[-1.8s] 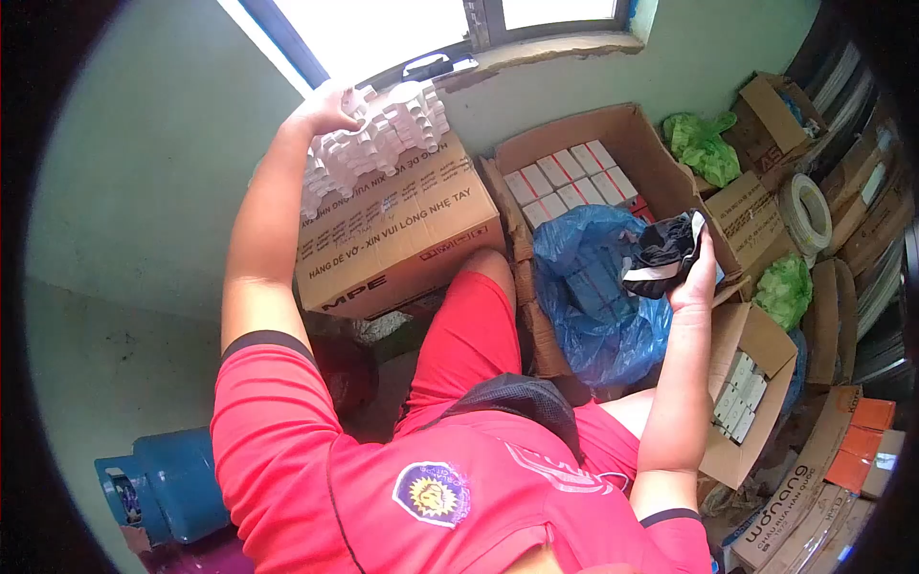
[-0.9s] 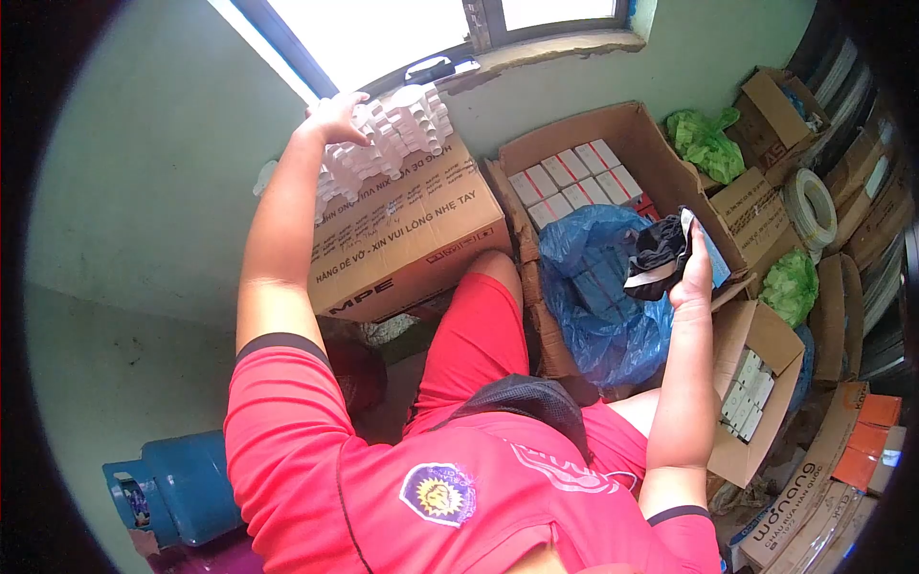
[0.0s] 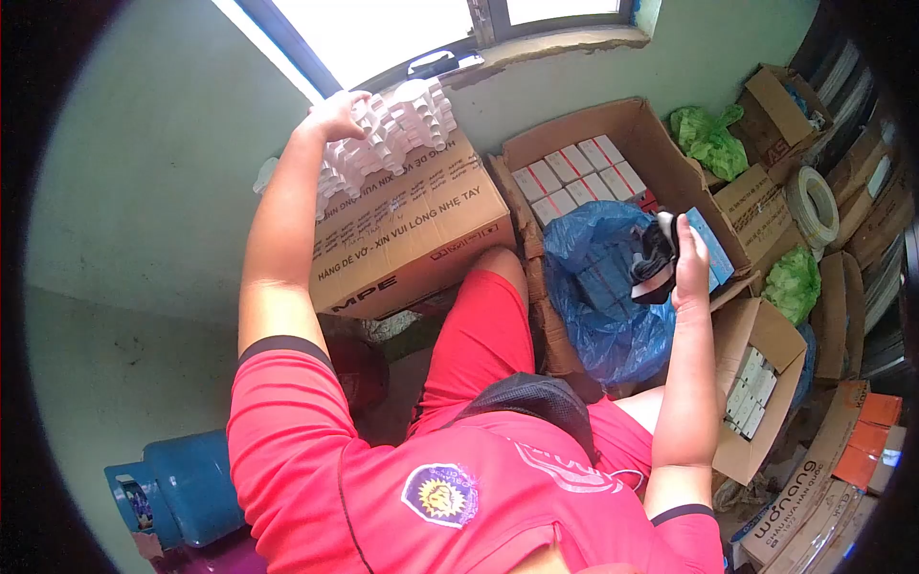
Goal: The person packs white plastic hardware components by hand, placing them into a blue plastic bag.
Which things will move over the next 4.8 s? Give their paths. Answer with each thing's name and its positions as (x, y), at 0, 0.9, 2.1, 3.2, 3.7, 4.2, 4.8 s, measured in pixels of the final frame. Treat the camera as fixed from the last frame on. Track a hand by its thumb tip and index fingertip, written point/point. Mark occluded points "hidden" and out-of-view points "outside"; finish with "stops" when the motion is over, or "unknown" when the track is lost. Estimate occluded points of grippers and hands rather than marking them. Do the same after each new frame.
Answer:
black cloth with pale stripe: (655, 258) (463, 201) stops
white round plastic junction box: (363, 110) (393, 106) (407, 94) (403, 99) (395, 100) stops
right hand: (684, 214)/(662, 218) (382, 165)/(398, 170) (380, 147)/(384, 152) (376, 146)/(381, 153) (377, 148)/(377, 157) (378, 144)/(377, 151) (369, 144)/(374, 156)

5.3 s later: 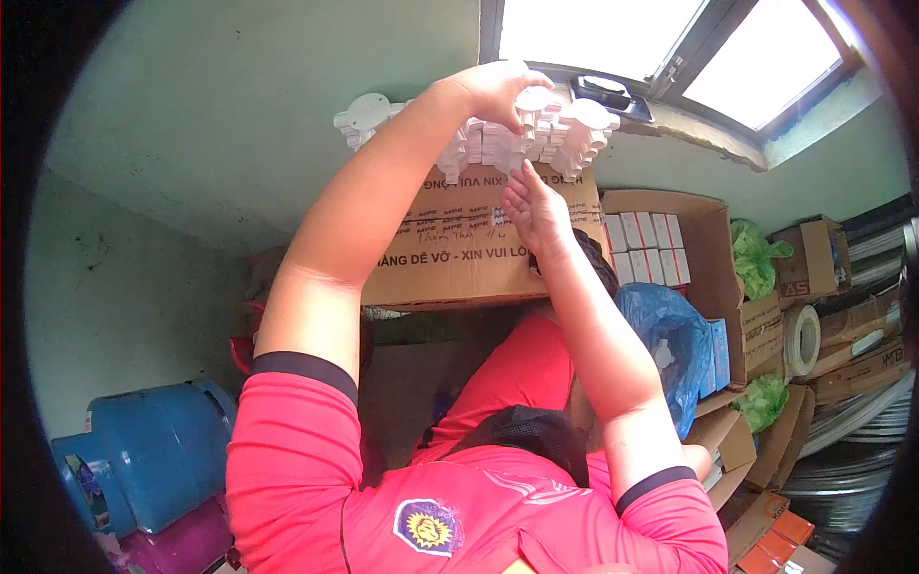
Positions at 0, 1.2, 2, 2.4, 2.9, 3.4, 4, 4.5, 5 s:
black cloth with pale stripe: (590, 258) (590, 258) (590, 258) (590, 258) (590, 258) (582, 264) (584, 249) (678, 409) (681, 395)
white round plastic junction box: (662, 353) (662, 353) (669, 358) (671, 360) (669, 357) (660, 357) (697, 367) (728, 447) (742, 442)
left hand: (519, 131)/(548, 86) (518, 131)/(546, 84) (550, 122)/(562, 56) (579, 423)/(592, 406) (639, 368)/(646, 350) (651, 314)/(669, 289) (588, 252)/(651, 259) (719, 431)/(743, 387) (727, 394)/(705, 394)
right hand: (527, 163)/(513, 173) (568, 227)/(558, 227) (666, 303)/(662, 301) (668, 367)/(665, 366) (655, 361)/(673, 352) (647, 361)/(667, 355) (689, 382)/(696, 348) (698, 430)/(746, 410) (718, 423)/(743, 402)

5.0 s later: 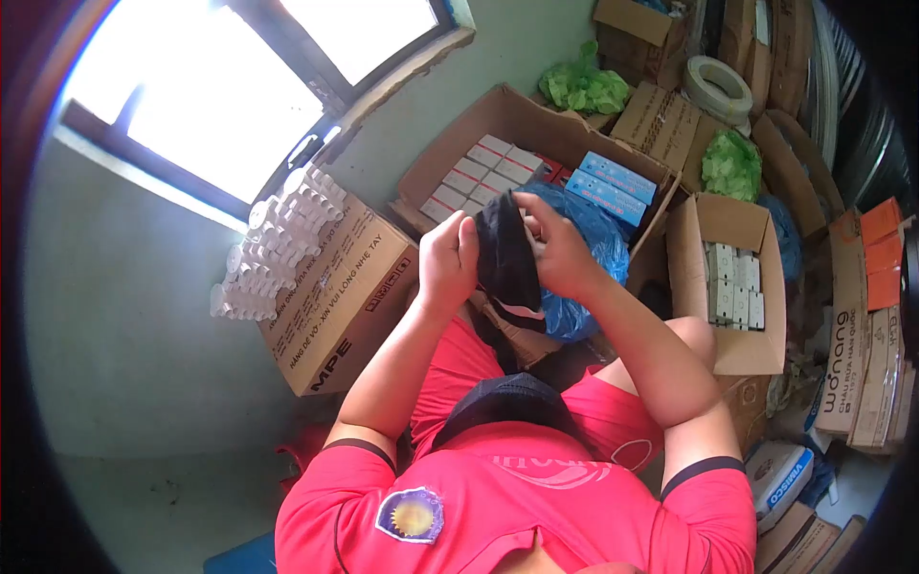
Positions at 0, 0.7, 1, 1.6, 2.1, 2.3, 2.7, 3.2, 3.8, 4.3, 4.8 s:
black cloth with pale stripe: (507, 255) (422, 217) (540, 283) (426, 309) (425, 289) (480, 256) (505, 253) (468, 233) (484, 251) (497, 266) (508, 260)
white round plastic junction box: (530, 230) (510, 243) (525, 267) (542, 291) (535, 252) (522, 242) (528, 245) (507, 260) (498, 237) (503, 228) (502, 222)
left hand: (471, 217)/(462, 240) (419, 204)/(447, 178) (534, 245)/(524, 216) (387, 281)/(414, 266) (374, 276)/(401, 251) (428, 251)/(462, 232) (464, 217)/(502, 218) (476, 229)/(467, 222) (445, 224)/(480, 221) (463, 230)/(485, 222) (449, 241)/(475, 236)
right hand: (509, 243)/(504, 201) (516, 256)/(513, 225) (534, 214)/(539, 209) (546, 296)/(544, 290) (544, 259)/(547, 219) (537, 252)/(543, 207) (541, 256)/(546, 230) (493, 281)/(494, 235) (480, 246)/(500, 212) (484, 240)/(501, 205) (475, 236)/(486, 206)

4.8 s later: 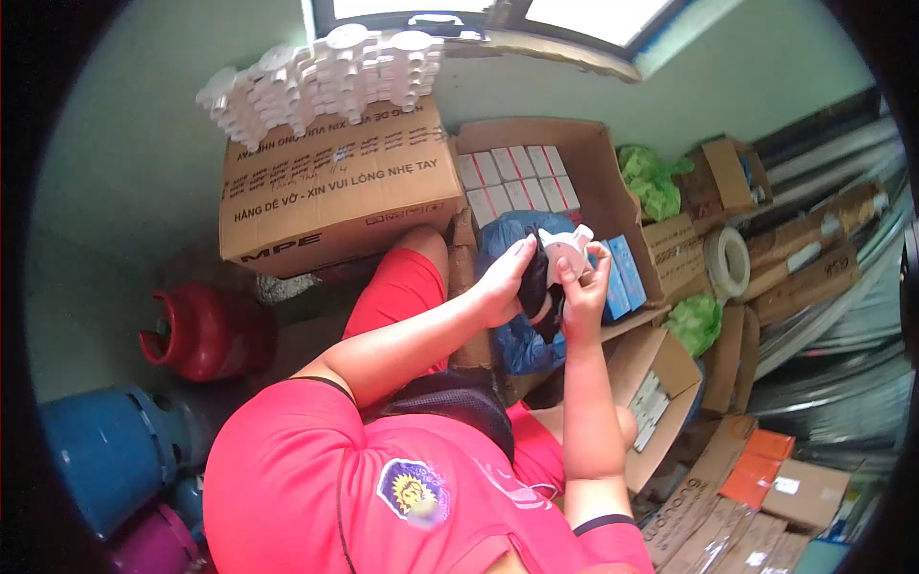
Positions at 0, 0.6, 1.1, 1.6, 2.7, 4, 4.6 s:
black cloth with pale stripe: (537, 284) (498, 240) (506, 261) (501, 255) (502, 274) (506, 228) (528, 223)
white round plastic junction box: (566, 255) (547, 218) (453, 29) (433, 28) (410, 29) stops
blue plastic bag: (528, 287) (528, 287) (528, 287) (528, 287) (528, 287) (523, 290) (527, 306)
left hand: (529, 241)/(549, 254) (504, 249)/(509, 233) (516, 267)/(521, 253) (511, 260)/(513, 245) (512, 257)/(514, 262) (518, 247)/(506, 212) (522, 234)/(525, 215)
right hand: (562, 261)/(586, 245) (511, 219)/(556, 190) (418, 50)/(423, 6) (399, 53)/(396, 13) (538, 297)/(551, 295) (563, 264)/(568, 264) (535, 348)/(537, 346)

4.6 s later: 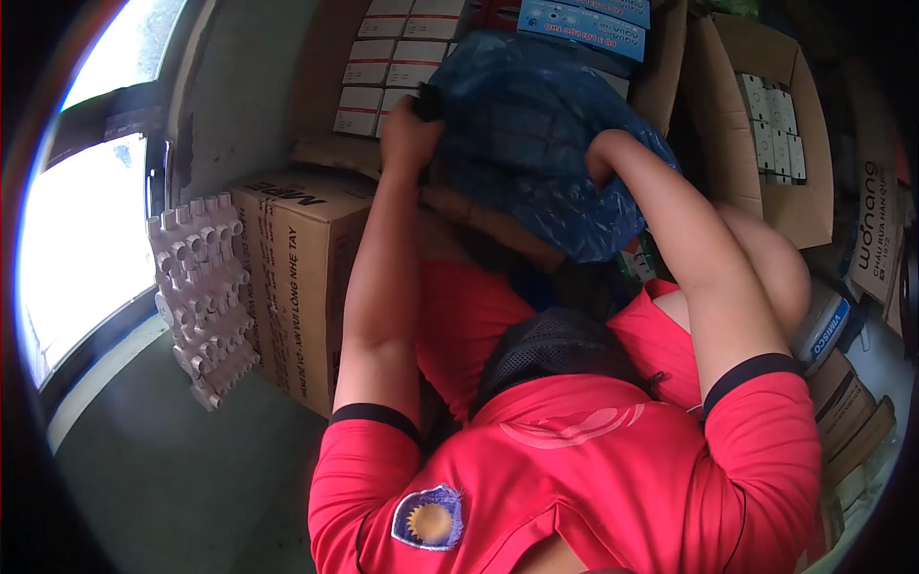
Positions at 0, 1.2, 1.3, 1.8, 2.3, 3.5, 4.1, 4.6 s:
black cloth with pale stripe: (427, 103) (327, 284) (363, 294) (512, 268) (435, 272) (348, 208) (481, 231) (436, 292)
white round plastic junction box: hidden (528, 170) (543, 195) (551, 311) (505, 227) (435, 292) (444, 244) (450, 213)
blue plastic bag: (546, 143) (508, 120) stops
left hand: (436, 120)/(414, 102) (281, 296)/(287, 244) (291, 317)/(324, 243) (522, 268)/(500, 262) (357, 253)/(402, 219) (336, 244)/(390, 183) (563, 300)/(501, 250) (525, 349)/(451, 261)
right hand: (596, 183)/(599, 170) (484, 141)/(510, 155) (492, 168)/(523, 180) (524, 326)/(534, 272) (494, 259)/(505, 180) (445, 247)/(420, 180) (539, 137)/(481, 150) (491, 236)/(452, 163)

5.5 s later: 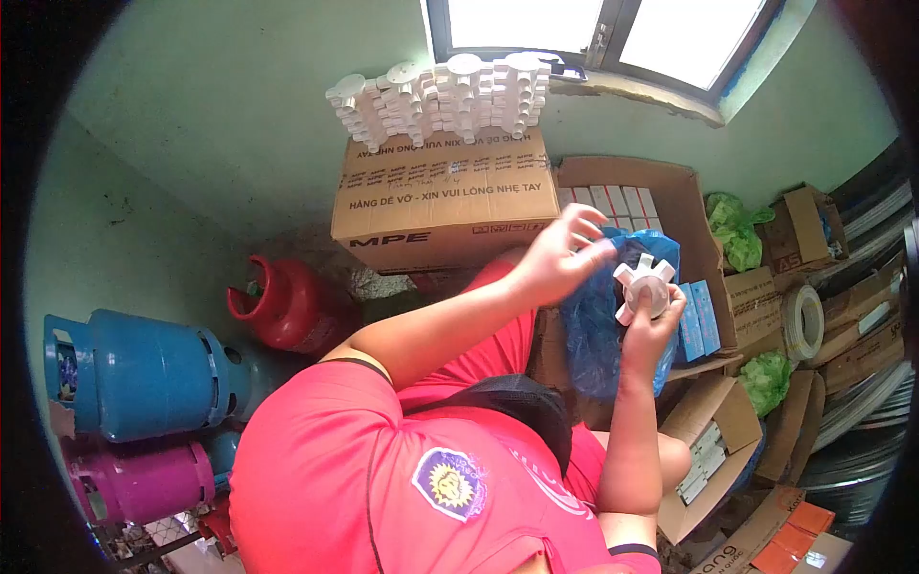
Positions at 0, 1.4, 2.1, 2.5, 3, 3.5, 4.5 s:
black cloth with pale stripe: hidden (569, 319) (570, 299) (603, 290) (604, 292) (599, 292) (591, 294)
white round plastic junction box: (646, 288) (571, 287) (368, 93) (340, 72) (351, 68) (354, 76) (356, 97)
left hand: (612, 253)/(602, 219) (552, 327)/(580, 261) (376, 117)/(374, 70) (333, 89)/(340, 56) (342, 86)/(352, 55) (343, 85)/(354, 66) (354, 112)/(358, 81)
right hand: (648, 285)/(660, 281) (572, 301)/(577, 281) (576, 296)/(586, 269) (609, 286)/(617, 267) (606, 291)/(615, 274) (601, 291)/(609, 275) (594, 291)/(602, 276)

